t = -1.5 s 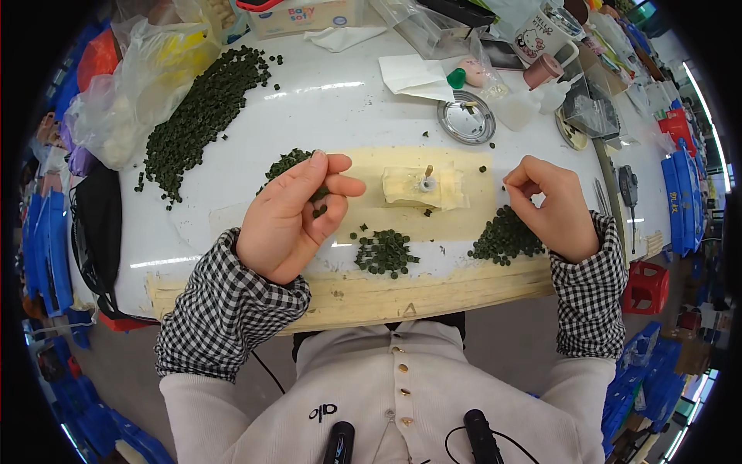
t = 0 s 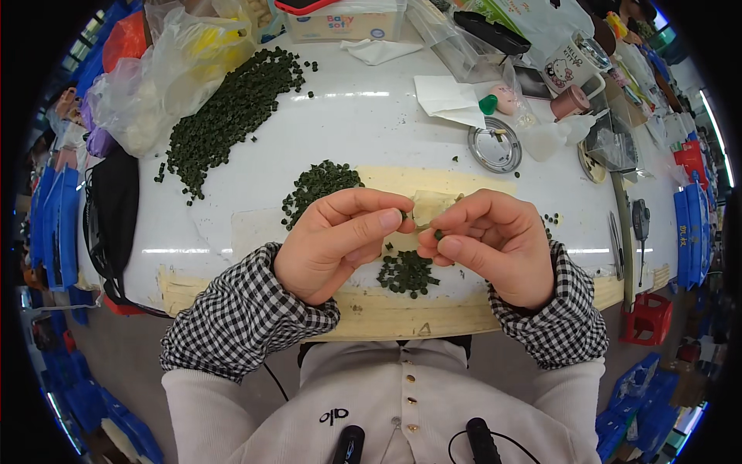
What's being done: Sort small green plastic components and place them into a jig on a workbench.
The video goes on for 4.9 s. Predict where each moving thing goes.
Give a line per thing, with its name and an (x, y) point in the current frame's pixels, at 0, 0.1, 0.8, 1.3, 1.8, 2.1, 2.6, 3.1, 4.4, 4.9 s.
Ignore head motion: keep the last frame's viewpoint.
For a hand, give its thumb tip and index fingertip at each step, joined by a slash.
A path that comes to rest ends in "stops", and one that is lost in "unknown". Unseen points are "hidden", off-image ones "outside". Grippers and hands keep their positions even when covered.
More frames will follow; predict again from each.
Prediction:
small green plastic component: (403, 216) (403, 216) (416, 233) (416, 240) (414, 237) (406, 215) (404, 212) (405, 218) stops
small green plastic cap: (439, 235) (437, 237) (423, 238) (422, 240) (419, 237) (412, 214) (409, 212) (408, 218) stops
left hand: (385, 218)/(404, 202) (384, 217)/(403, 197) (400, 245)/(411, 228) (400, 251)/(405, 236) (404, 247)/(397, 232) (392, 231)/(394, 211) (386, 229)/(387, 207) (384, 230)/(394, 211) (388, 233)/(393, 215) (389, 234)/(393, 217)
right hand: (448, 247)/(435, 225) (445, 251)/(431, 230) (437, 248)/(430, 231) (440, 254)/(422, 240) (436, 249)/(423, 228) (434, 246)/(416, 215) (432, 246)/(412, 213) (436, 248)/(412, 221) (436, 248)/(413, 215) unknown

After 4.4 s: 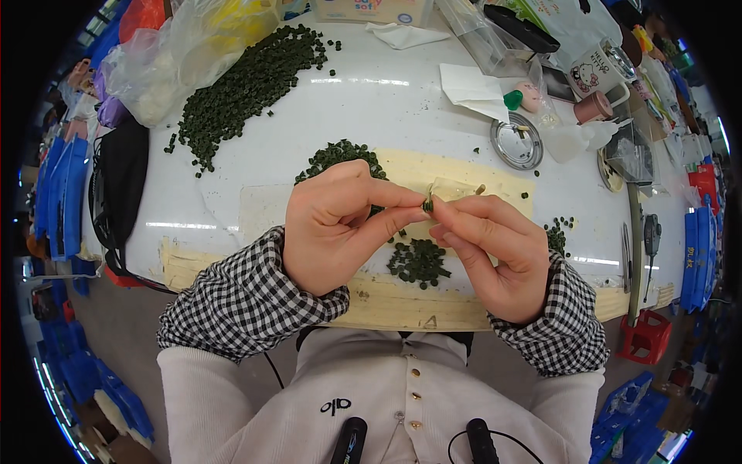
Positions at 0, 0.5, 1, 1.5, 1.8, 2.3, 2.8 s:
small green plastic component: (425, 206) (425, 211) (425, 205) (426, 207) (434, 223) (440, 234) (440, 235)
small green plastic cap: (430, 206) (428, 211) (430, 205) (431, 207) (439, 224) (443, 235) (443, 236)
thin needle tool with tan handle: (479, 191) (479, 191) (479, 191) (479, 194) (494, 222) (487, 227) (487, 227)
left hand: (405, 218)/(411, 201) (405, 220)/(412, 202) (405, 217)/(411, 199) (412, 221)/(414, 202) (417, 238)/(419, 217) (418, 245)/(425, 230) (417, 246)/(424, 231)

